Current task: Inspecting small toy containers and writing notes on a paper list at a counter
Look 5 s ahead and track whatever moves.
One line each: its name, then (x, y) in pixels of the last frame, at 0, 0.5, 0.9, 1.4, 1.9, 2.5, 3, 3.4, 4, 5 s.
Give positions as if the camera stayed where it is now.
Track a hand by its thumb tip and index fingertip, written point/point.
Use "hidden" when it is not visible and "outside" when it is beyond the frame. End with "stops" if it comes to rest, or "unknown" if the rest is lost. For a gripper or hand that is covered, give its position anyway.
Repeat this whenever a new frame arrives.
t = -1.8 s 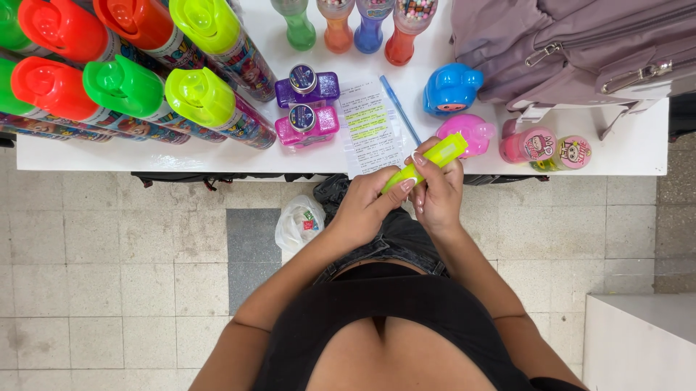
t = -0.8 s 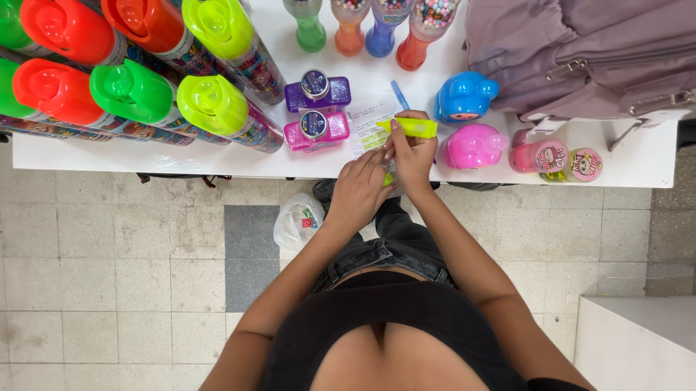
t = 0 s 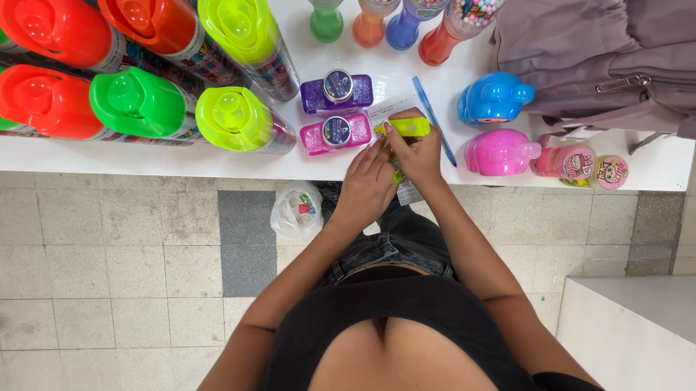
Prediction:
yellow highlighter: (405, 127) (433, 123) (436, 120) (450, 131) (465, 169) (433, 218) (430, 238) (436, 226) (404, 157) (407, 167)
printed list with highlighted lines: (389, 122) (396, 139) (399, 139) (401, 138) (418, 148) stops
left hand: (404, 172)/(391, 164) (405, 173)/(391, 169) (404, 173)/(391, 169) (401, 164)/(392, 161) (425, 181)/(405, 169) (419, 202)/(419, 195) (429, 211)/(448, 218) (436, 200)/(449, 207) (379, 185)/(395, 168) (401, 195)/(414, 181)
right hand: (388, 126)/(390, 120) (416, 113)/(415, 114) (419, 114)/(419, 112) (432, 119)/(444, 117) (473, 157)/(463, 157) (425, 225)/(425, 222) (418, 237)/(427, 242) (426, 228)/(431, 228) (411, 175)/(396, 164) (400, 181)/(387, 169)

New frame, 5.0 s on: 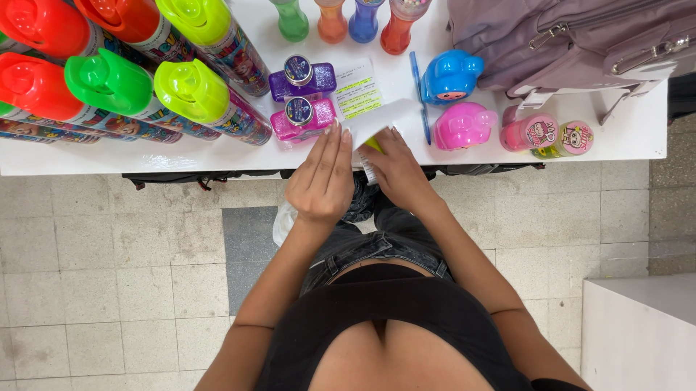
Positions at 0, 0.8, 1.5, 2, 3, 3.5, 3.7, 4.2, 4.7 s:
yellow highlighter: (372, 143) (377, 149) (374, 155) stops
blue ballpoint pen: (420, 98) (414, 105) (429, 140) (420, 110) stops
white paper with handwritten notes: (383, 119) (380, 107) (367, 107) (361, 102) (359, 96) stops
left hand: (343, 145)/(353, 130) (386, 148)/(384, 136) (384, 158)/(378, 140) (378, 155)/(376, 139) (374, 149)/(373, 134) stops
right hand: (367, 158)/(354, 147) (410, 147)/(419, 150) (391, 128)/(390, 121) (377, 112)/(376, 109) (371, 106)/(367, 109) (374, 104)/(371, 110) stops

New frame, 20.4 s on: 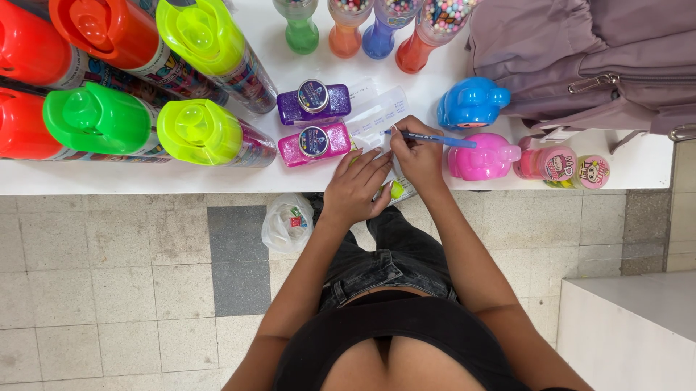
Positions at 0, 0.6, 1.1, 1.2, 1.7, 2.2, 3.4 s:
yellow highlighter: (391, 188) (391, 186) (389, 185) (389, 182) (382, 173) (351, 154) (351, 154)
blue ballpoint pen: (431, 139) (431, 138) (438, 140) (439, 149) (398, 108) (422, 101) (422, 101)
white paper with handwritten notes: (378, 121) (379, 120) (380, 124) (381, 126) (385, 130) (418, 177) (611, 252)
yellow-green clay jar with pink label: (586, 172) (586, 172) (586, 172) (586, 172) (586, 172) (586, 172) (622, 190)
left hand: (391, 181)/(392, 164) (391, 181)/(393, 164) (392, 182)/(395, 164) (393, 180)/(396, 164) (402, 181)/(400, 172) (427, 239)/(426, 222) (600, 255)/(593, 253)
right hand: (396, 127)/(392, 139) (396, 126)/(393, 139) (405, 127)/(401, 136) (411, 129)/(405, 131) (400, 145)/(417, 150) (426, 189)/(465, 162) (637, 214)/(694, 192)

